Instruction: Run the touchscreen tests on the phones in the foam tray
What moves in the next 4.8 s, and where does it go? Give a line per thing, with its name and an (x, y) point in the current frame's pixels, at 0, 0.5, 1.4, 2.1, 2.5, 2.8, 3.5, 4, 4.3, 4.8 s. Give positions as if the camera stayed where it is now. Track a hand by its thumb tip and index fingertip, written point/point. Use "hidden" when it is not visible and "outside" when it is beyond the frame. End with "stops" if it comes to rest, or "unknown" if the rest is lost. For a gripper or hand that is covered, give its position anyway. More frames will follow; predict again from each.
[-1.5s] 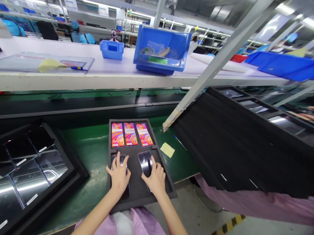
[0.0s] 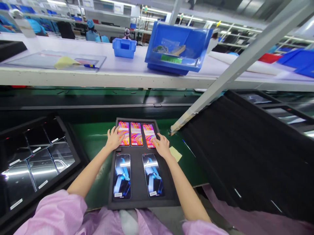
left hand: (123, 135)/(125, 136) (118, 136)/(116, 131) (119, 138)/(115, 130) (118, 160)/(113, 147) (116, 184)/(111, 161) (116, 187)/(111, 163) (128, 146)/(129, 141) (127, 145)/(128, 138) (123, 151)/(123, 142) (126, 182)/(118, 160)
right hand: (155, 139)/(153, 140) (147, 133)/(146, 130) (136, 141)/(132, 141) (161, 158)/(154, 155) (159, 195)/(149, 189) (154, 195)/(145, 188) (148, 144)/(144, 142) (157, 143)/(155, 140) (162, 147)/(159, 144) (163, 181)/(169, 171)

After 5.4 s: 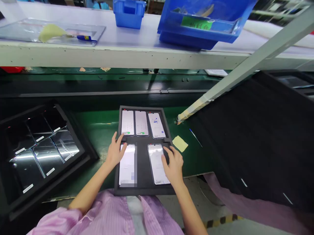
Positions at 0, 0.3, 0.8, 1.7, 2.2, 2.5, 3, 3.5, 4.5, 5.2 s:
left hand: (125, 144)/(123, 136) (126, 135)/(124, 131) (125, 135)/(123, 129) (125, 134)/(125, 131) (124, 134)/(124, 129) (125, 134)/(124, 129) (124, 134)/(123, 129) (124, 134)/(123, 129) (139, 135)/(139, 130) (139, 135)/(140, 130)
right hand: (163, 156)/(162, 148) (137, 133)/(134, 130) (135, 131)/(132, 129) (135, 134)/(132, 131) (152, 131)/(149, 127) (143, 130)/(138, 126) (137, 123)/(133, 120) (135, 125)/(130, 122) (153, 135)/(146, 131) (152, 134)/(146, 131)

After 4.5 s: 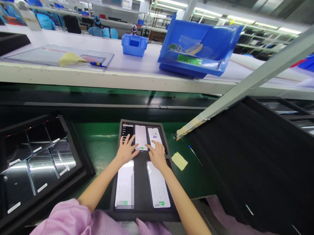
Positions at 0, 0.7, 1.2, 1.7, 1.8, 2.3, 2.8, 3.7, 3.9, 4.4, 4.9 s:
left hand: (138, 150)/(139, 145) (138, 150)/(139, 145) (138, 148)/(137, 143) (137, 149)/(139, 144) (137, 149)/(138, 146) (145, 150)/(145, 145) (154, 149)/(154, 146) stops
right hand: (153, 150)/(145, 146) (151, 150)/(145, 146) (149, 148)/(144, 143) (152, 151)/(146, 146) (152, 151)/(145, 146) (169, 151)/(163, 146) (168, 151)/(162, 148) stops

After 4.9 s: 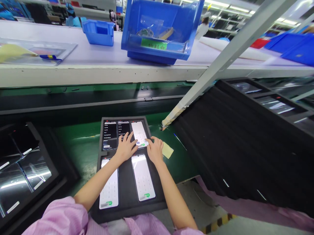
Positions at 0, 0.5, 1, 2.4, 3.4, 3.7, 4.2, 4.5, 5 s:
left hand: (137, 145)/(137, 141) (137, 144)/(138, 140) (139, 146)/(139, 143) (104, 195)/(95, 174) (102, 200)/(96, 175) (103, 200)/(98, 175) (103, 197)/(97, 175) (102, 196)/(96, 174) (102, 194)/(95, 174)
right hand: (151, 145)/(145, 141) (152, 144)/(147, 141) (152, 145)/(146, 141) (122, 201)/(115, 197) (118, 192)/(115, 184) (117, 203)/(112, 198) (118, 203)/(113, 199) (117, 202)/(112, 198) (113, 202)/(110, 196)

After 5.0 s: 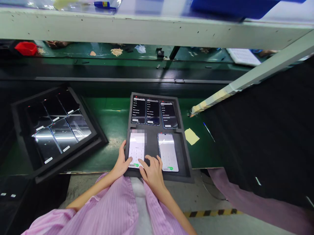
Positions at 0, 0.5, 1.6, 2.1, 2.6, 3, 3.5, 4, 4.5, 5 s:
left hand: (130, 157)/(125, 141) (131, 156)/(125, 141) (136, 159)/(141, 148) (163, 175)/(165, 164) (164, 174)/(166, 164) (163, 170)/(164, 161) (163, 168)/(165, 160) (162, 169)/(164, 163) (152, 151)/(156, 146) (134, 123)/(134, 116)
right hand: (141, 165)/(138, 161) (145, 165)/(141, 162) (184, 166)/(175, 160) (186, 170)/(176, 166) (185, 169)/(176, 165) (184, 169)/(175, 165) (184, 170)/(176, 164) (183, 170)/(176, 165) (184, 159)/(176, 154) (180, 131)/(172, 129)

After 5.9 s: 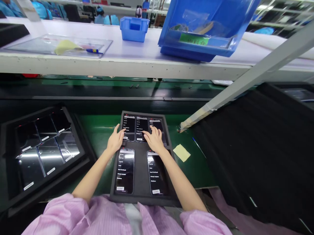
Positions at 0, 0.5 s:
left hand: (123, 132)/(125, 130) (120, 155)/(115, 141)
right hand: (145, 135)/(143, 132) (143, 177)/(136, 173)

